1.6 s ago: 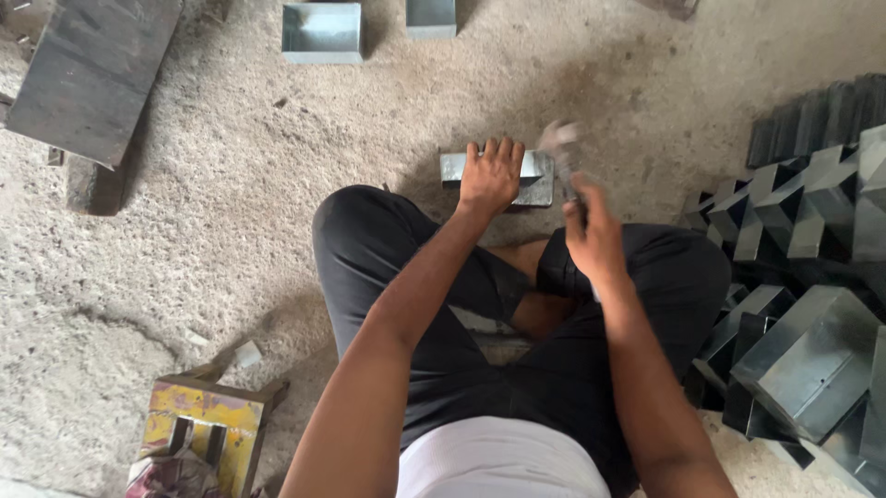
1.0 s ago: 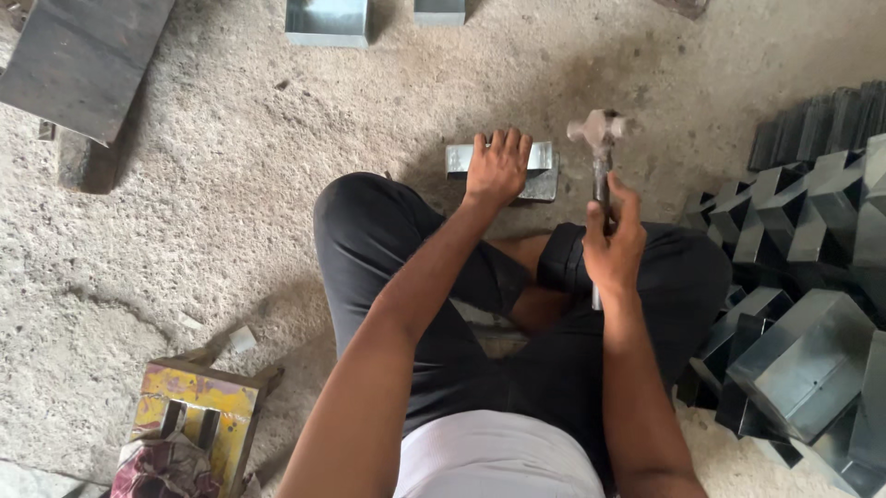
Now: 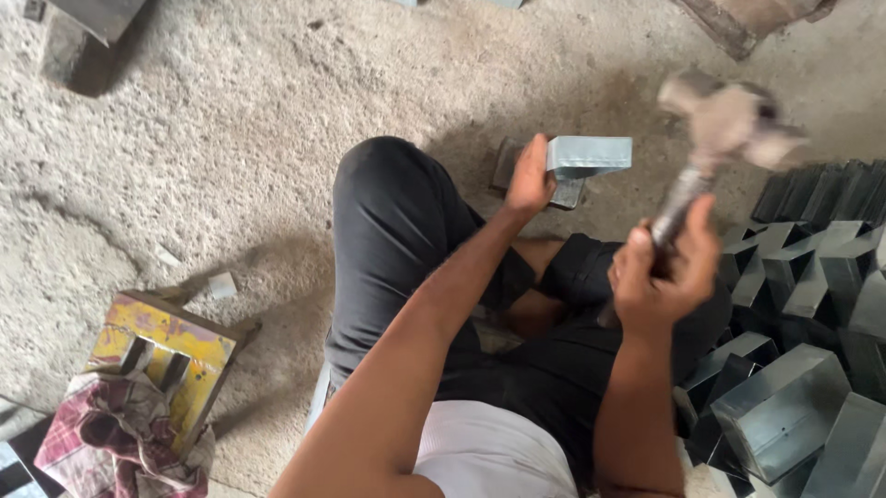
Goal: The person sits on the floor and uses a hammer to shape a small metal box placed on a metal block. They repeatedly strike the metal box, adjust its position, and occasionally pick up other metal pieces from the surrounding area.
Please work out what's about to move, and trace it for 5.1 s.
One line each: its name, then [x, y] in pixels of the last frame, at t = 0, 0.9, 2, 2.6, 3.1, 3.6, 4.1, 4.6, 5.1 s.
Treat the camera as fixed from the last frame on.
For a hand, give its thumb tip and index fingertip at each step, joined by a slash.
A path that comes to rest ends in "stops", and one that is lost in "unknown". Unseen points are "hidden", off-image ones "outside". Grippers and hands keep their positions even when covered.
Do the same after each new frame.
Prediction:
ball-peen hammer: [695, 180] [635, 209] [597, 220] [621, 221] [621, 231] [616, 234] [593, 218] [595, 246] [666, 231]
small sheet-metal box: [588, 156] [552, 178] [547, 140] [542, 167] [545, 174] [535, 173] [526, 172] [542, 173] [541, 175]
left hand: [548, 173]/[550, 148] [533, 145]/[538, 137] [530, 134]/[544, 114] [543, 195]/[536, 179] [549, 212]/[545, 191] unknown
right hand: [634, 232]/[692, 196] [617, 238]/[641, 205] [587, 234]/[608, 213] [603, 230]/[626, 208] [604, 239]/[616, 229] [602, 243]/[612, 233] [586, 234]/[595, 225] [588, 256]/[597, 242] [653, 249]/[647, 232]

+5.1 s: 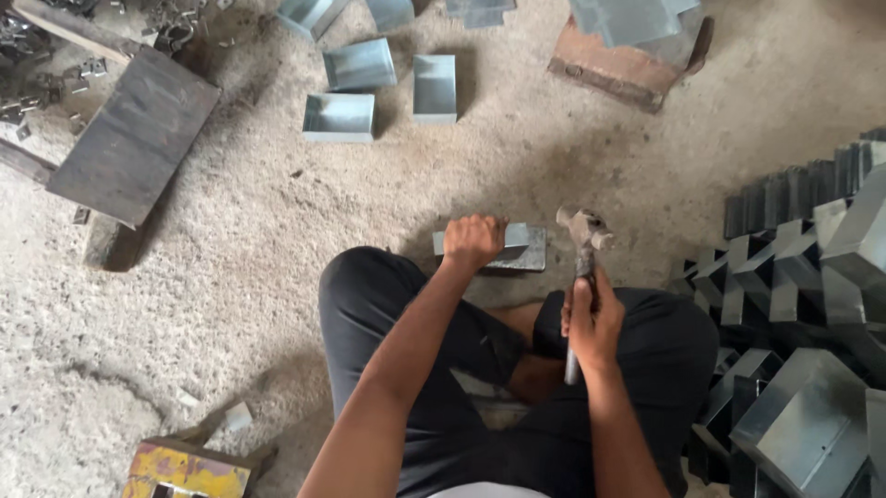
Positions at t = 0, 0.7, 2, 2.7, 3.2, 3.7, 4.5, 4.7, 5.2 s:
ball-peen hammer: [584, 266] [560, 277] [570, 279] [567, 255] [565, 277] [575, 252] [581, 259] [573, 251] [556, 279]
small sheet-metal box: [480, 241] [532, 223] [491, 224] [492, 257] [505, 241] [498, 231] [499, 232] [498, 228] [499, 215]
left hand: [502, 221]/[484, 233] [494, 212]/[497, 229] [513, 245]/[525, 221] [494, 235]/[512, 222] [512, 231]/[527, 216] [516, 231]/[522, 217] [516, 224]/[519, 215] [516, 226]/[520, 215] [517, 221]/[509, 201]
right hand: [576, 283]/[571, 270] [558, 305]/[580, 261] [560, 284]/[573, 265] [557, 270]/[571, 244] [557, 278]/[573, 255] [578, 257]/[596, 232] [568, 267]/[583, 240] [565, 268]/[579, 241] [549, 290]/[559, 266]

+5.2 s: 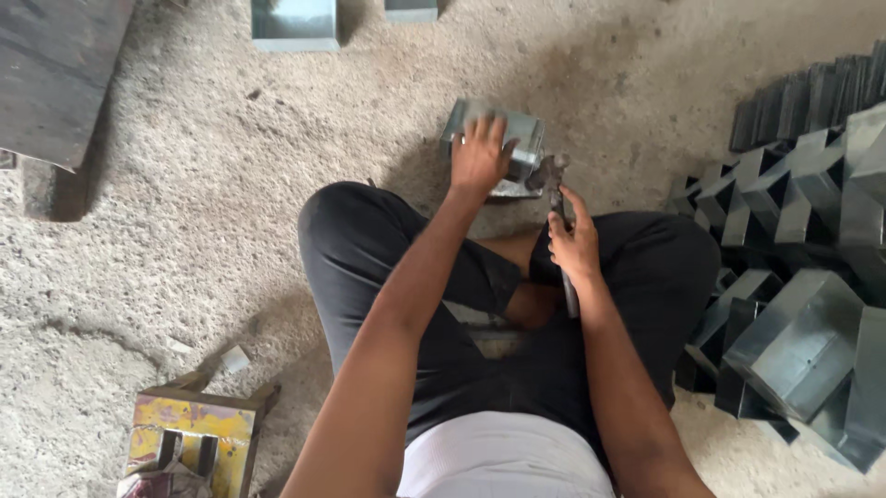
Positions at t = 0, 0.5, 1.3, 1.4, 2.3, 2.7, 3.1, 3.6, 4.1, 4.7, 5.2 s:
ball-peen hammer: [556, 208] [607, 194] [569, 211] [573, 203] [534, 194] [519, 188] [592, 192] [547, 210] [539, 220] [523, 214] [528, 227]
small sheet-metal box: [493, 138] [493, 155] [488, 168] [487, 162] [543, 148] [536, 160] [467, 142] [469, 177] outside stops
small sheet-metal box: hidden hidden hidden hidden hidden [881, 369] [881, 369] [881, 369] [881, 369] [881, 369] [815, 365]
left hand: [514, 145]/[504, 121] [519, 138]/[510, 142] [521, 140]/[506, 150] [520, 135]/[504, 149] [501, 142]/[503, 158] [499, 151]/[501, 165] [511, 161]/[495, 160] [442, 162]/[434, 151] [383, 138]/[378, 111] [804, 397]/outside [823, 374]/[847, 377]
right hand: [550, 221]/[560, 194] [591, 211]/[616, 183] [561, 217]/[576, 188] [564, 226]/[576, 198] [528, 221]/[541, 183] [523, 205]/[534, 166] [583, 208]/[602, 177] [535, 222]/[552, 197] [524, 224]/[544, 204] [509, 227]/[533, 201] [515, 224]/[526, 211]

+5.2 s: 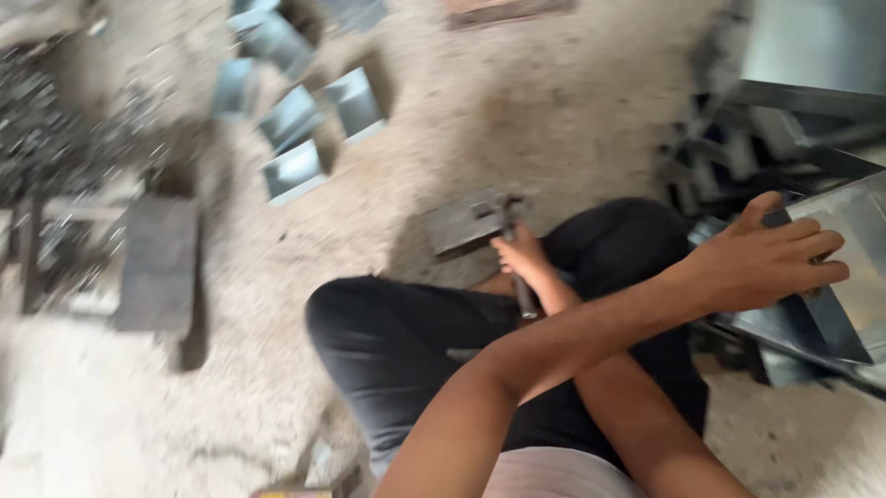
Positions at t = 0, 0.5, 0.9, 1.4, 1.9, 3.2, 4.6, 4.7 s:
ball-peen hammer: [509, 238] [513, 224] [513, 210] [490, 191] [508, 213] [475, 174] [408, 204] [428, 203]
small sheet-metal box: [838, 270] [441, 190] [456, 216] [472, 222] [466, 216] [452, 192] [498, 147] [499, 151]
left hand: [820, 278]/[848, 271] [444, 211]/[444, 205] [444, 195]/[428, 173] [458, 201]/[469, 180] [455, 195]/[465, 173] [451, 183]/[449, 173] [470, 188]/[451, 173] [470, 186]/[444, 168]
right hand: [493, 241]/[505, 225] [504, 226]/[508, 225] [504, 226]/[515, 193] [489, 210]/[487, 173] [508, 227]/[509, 195] [482, 192]/[473, 164] [424, 225]/[408, 196] [437, 227]/[426, 194]

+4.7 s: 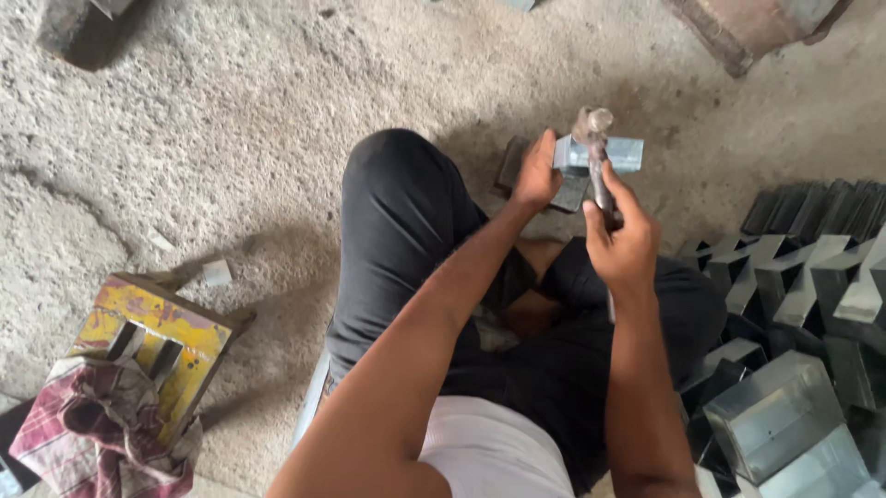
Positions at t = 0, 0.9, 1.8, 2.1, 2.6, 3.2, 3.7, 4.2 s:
ball-peen hammer: [598, 177] [617, 179] [616, 215] [662, 212] [606, 221] [768, 248] [640, 211] [632, 219]
small sheet-metal box: [598, 155] [599, 155] [536, 171] [545, 172] [533, 155] [596, 155] stops
left hand: [557, 164]/[557, 130] [553, 170]/[556, 141] [511, 145]/[528, 109] [523, 139]/[548, 112] [565, 155]/[557, 121] [554, 142]/[551, 160] [554, 146]/[552, 166] [565, 142]/[561, 159]
right hand: [583, 204]/[603, 166] [600, 203]/[623, 171] [602, 220]/[629, 195] [634, 223]/[670, 211] [600, 222]/[627, 209] [719, 271]/[772, 268] [627, 238]/[652, 211] [616, 242]/[642, 211]

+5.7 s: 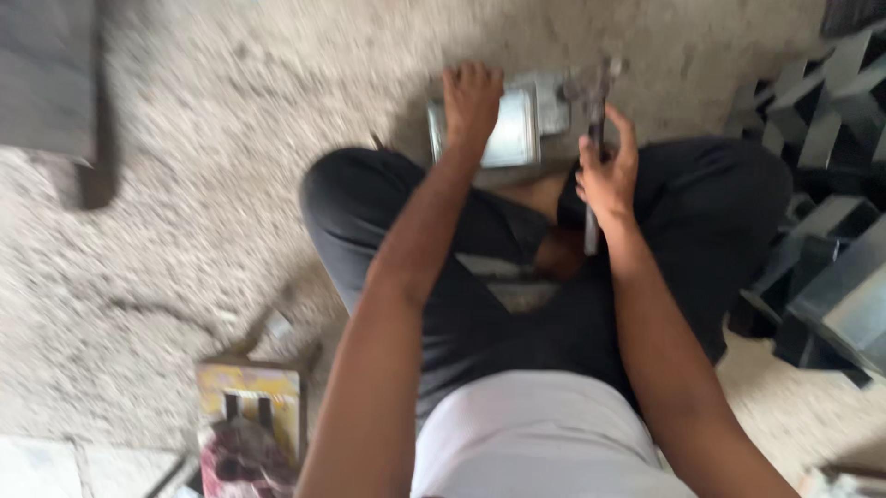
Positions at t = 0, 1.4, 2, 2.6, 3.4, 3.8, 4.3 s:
ball-peen hammer: [595, 131] [524, 139] [587, 136] [586, 112] [579, 141] [493, 149] [515, 147]
small sheet-metal box: [486, 130] [561, 91] [527, 108] [479, 105] [533, 98] [545, 84] [541, 92]
left hand: [495, 97]/[495, 78] [521, 124]/[515, 89] [523, 114]/[523, 84] [513, 101]/[511, 83] [498, 125]/[489, 85] [508, 119]/[494, 79] [504, 124]/[487, 84]
right hand: [581, 142]/[603, 112] [536, 164]/[546, 117] [573, 161]/[605, 107] [578, 145]/[603, 103] [554, 196]/[613, 136] [516, 178]/[531, 130] [510, 180]/[516, 128]

